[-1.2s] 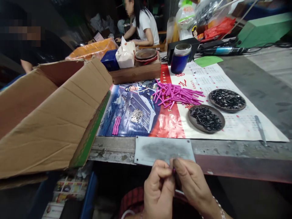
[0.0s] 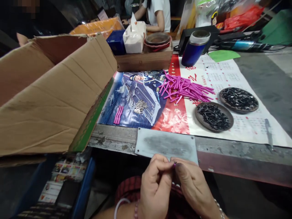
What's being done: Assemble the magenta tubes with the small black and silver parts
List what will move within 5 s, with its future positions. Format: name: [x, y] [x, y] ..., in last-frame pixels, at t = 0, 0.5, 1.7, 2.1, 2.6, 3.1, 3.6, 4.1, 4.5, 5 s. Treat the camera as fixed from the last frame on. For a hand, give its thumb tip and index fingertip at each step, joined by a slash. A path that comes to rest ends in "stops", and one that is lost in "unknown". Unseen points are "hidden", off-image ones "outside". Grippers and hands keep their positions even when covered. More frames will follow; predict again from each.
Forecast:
magenta tube: [175, 165] [170, 164] [165, 168] [149, 157] [161, 153] [172, 149] [171, 169] [171, 170] [171, 169] [170, 169]
left hand: [169, 168]/[175, 171] [164, 168]/[170, 169] [158, 169]/[162, 170] [143, 156]/[149, 158] [167, 149]/[174, 153] [169, 148]/[174, 152] [177, 170]/[173, 169] [171, 175]/[172, 176] [168, 170]/[170, 172] [167, 172]/[170, 173]
right hand: [178, 162]/[177, 182] [171, 167]/[167, 168] [173, 157]/[170, 174] [202, 143]/[218, 136] [206, 158]/[202, 160] [187, 164]/[185, 172] [172, 164]/[173, 182] [172, 171]/[172, 181] [168, 165]/[170, 179] [171, 161]/[173, 185]

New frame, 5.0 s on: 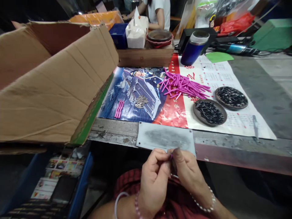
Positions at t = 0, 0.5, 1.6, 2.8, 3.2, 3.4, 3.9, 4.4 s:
magenta tube: [172, 157] [173, 157] [171, 155] [171, 156] [166, 152] [162, 148] hidden hidden
left hand: [169, 160]/[172, 161] [172, 162]/[176, 159] [165, 162]/[171, 156] [164, 161]/[170, 157] [164, 159]/[167, 154] [157, 151]/[162, 147] [159, 137]/[165, 139] [159, 138]/[165, 141]
right hand: [173, 150]/[174, 172] [174, 158]/[172, 166] [171, 157]/[167, 161] [169, 146]/[180, 139] [175, 147]/[183, 142] [182, 147]/[185, 152] [200, 158]/[199, 166] [178, 166]/[178, 171]

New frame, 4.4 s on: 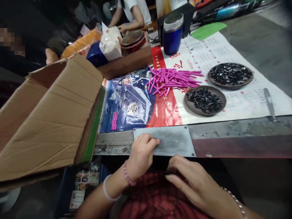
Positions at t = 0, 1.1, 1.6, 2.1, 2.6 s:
left hand: [150, 144]/[158, 145] [148, 172]/[153, 162] [149, 172]/[153, 163] [149, 172]/[153, 169] [149, 169]/[153, 166]
right hand: [169, 171]/[171, 176] [148, 166]/[151, 172] [151, 164]/[153, 171] [153, 165]/[153, 170] [153, 164]/[151, 167]

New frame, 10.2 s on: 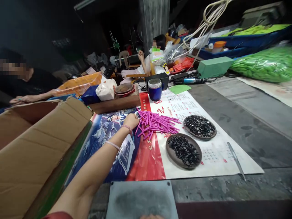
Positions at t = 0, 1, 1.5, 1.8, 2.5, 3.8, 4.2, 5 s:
magenta tube: hidden [132, 148] outside outside outside outside outside outside
left hand: [141, 118]/[138, 117] [135, 140]/[132, 136] outside outside outside outside outside outside

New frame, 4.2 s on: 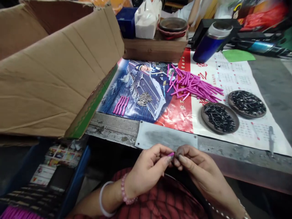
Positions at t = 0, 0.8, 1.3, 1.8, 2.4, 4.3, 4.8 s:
magenta tube: [171, 155] [165, 154] [169, 159] [169, 161] [168, 163] hidden hidden
left hand: [175, 156]/[176, 157] [172, 155]/[170, 156] [166, 162]/[169, 164] [163, 161]/[164, 167] [165, 164]/[167, 165] unknown
right hand: [178, 156]/[176, 159] [175, 156]/[173, 158] [175, 157]/[176, 162] [170, 162]/[166, 164] [172, 162]/[174, 170] [146, 99]/[149, 98] [164, 134]/[160, 133]

